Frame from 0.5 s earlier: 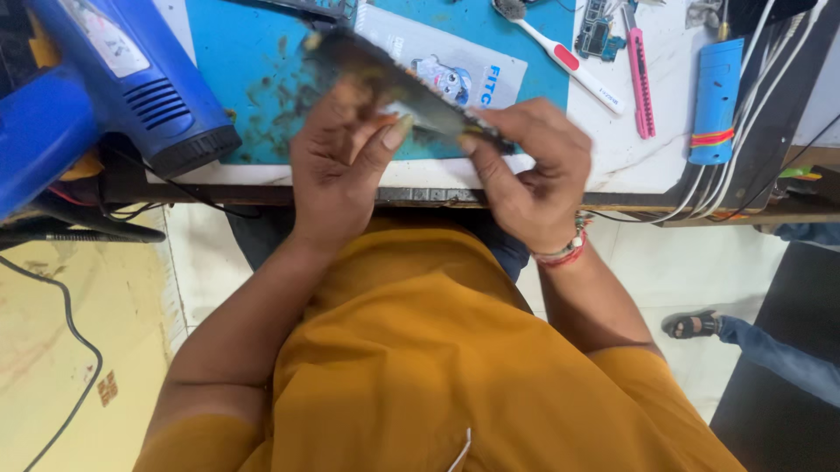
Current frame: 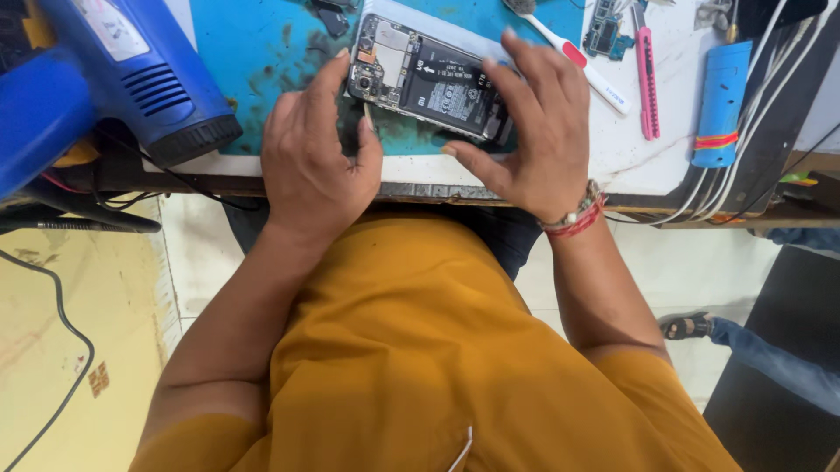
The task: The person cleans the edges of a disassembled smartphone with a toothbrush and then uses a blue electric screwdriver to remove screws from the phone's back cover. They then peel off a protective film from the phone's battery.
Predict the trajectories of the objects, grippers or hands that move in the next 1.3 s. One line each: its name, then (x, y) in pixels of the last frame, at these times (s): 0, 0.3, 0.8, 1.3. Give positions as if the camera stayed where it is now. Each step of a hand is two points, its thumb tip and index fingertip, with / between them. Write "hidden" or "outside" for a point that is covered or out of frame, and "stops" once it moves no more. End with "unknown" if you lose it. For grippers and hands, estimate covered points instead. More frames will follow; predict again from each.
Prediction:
disassembled smartphone: (433, 81) (444, 83) (453, 88) (458, 88)
left hand: (363, 124)/(337, 64) (385, 142)/(360, 77) (394, 134)/(366, 73) (402, 141)/(353, 68)
right hand: (449, 145)/(493, 65) (462, 131)/(496, 48) unknown

